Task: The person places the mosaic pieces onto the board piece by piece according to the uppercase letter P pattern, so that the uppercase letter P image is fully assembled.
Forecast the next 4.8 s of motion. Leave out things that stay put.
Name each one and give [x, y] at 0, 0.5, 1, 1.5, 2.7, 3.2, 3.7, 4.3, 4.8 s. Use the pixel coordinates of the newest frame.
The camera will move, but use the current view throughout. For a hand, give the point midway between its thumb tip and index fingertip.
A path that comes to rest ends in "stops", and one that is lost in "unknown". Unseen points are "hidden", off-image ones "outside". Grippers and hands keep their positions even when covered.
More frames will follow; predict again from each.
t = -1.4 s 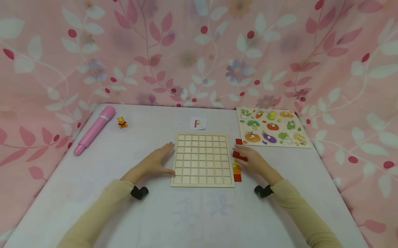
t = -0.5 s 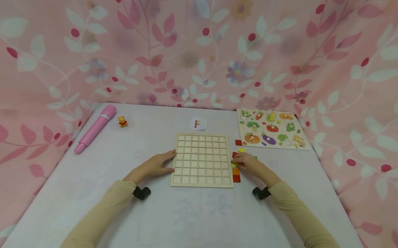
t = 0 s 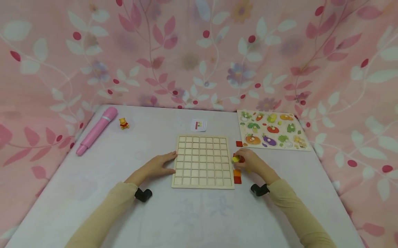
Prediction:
yellow mosaic tile: [235, 159] [229, 153] [219, 146] [213, 143] [209, 145] stops
right hand: [233, 162] [225, 155] [216, 147] [209, 145] [206, 147] [206, 147] [206, 147] [206, 148] [222, 143]

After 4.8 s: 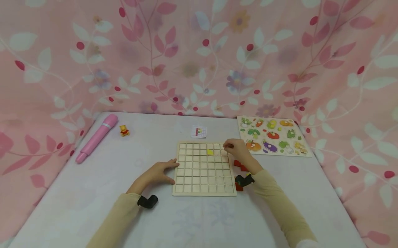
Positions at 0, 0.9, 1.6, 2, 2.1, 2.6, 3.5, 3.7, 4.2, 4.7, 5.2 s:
orange square tile: [238, 179] [238, 179] [237, 180] [237, 180] [237, 180] [237, 180] [237, 177] [237, 177] [234, 171] [229, 164] [218, 155]
right hand: [222, 149] [236, 165] [237, 182] [237, 181] [237, 181] [236, 180] [235, 179] [235, 179] [232, 173] [225, 166] [215, 156]

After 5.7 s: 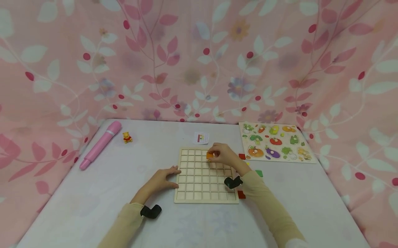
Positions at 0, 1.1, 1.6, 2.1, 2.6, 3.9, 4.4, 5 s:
red square tile: [242, 156] [242, 156] [242, 156] [242, 156] [242, 156] [241, 156] [240, 157] [234, 151]
right hand: [206, 157] [202, 159] [202, 160] [202, 160] [213, 154] [239, 158] [239, 158] [232, 153]

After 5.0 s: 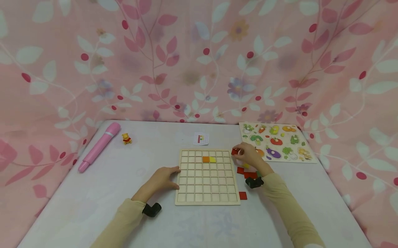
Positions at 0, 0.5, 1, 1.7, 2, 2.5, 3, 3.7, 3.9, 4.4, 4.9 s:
red square tile: [235, 152] [223, 148] [209, 149] [199, 157] stops
right hand: [233, 154] [221, 150] [206, 152] [196, 158] [196, 160] [196, 160] [196, 159] [219, 148] [229, 149] [235, 160] [237, 167]

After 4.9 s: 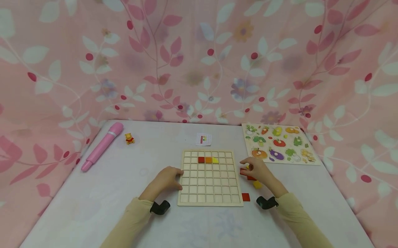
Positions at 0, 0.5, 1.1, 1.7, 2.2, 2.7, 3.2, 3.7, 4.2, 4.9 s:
red square tile: [243, 171] [243, 171] [242, 170] [236, 163] [226, 162] [211, 160] [202, 164] stops
right hand: [240, 168] [241, 174] [240, 171] [233, 165] [224, 162] [209, 161] [199, 164] [199, 169] stops

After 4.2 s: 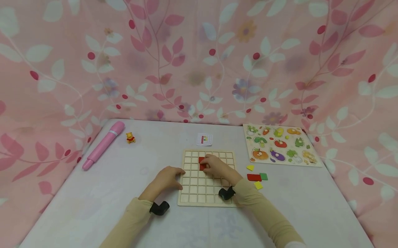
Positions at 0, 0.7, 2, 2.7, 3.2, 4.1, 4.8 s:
red square tile: [251, 177] [251, 177] [251, 177] [251, 177] [251, 177] [251, 177] [251, 167]
right hand: [200, 168] [199, 168] [251, 179] [251, 183] [250, 182] [248, 180] [248, 169]

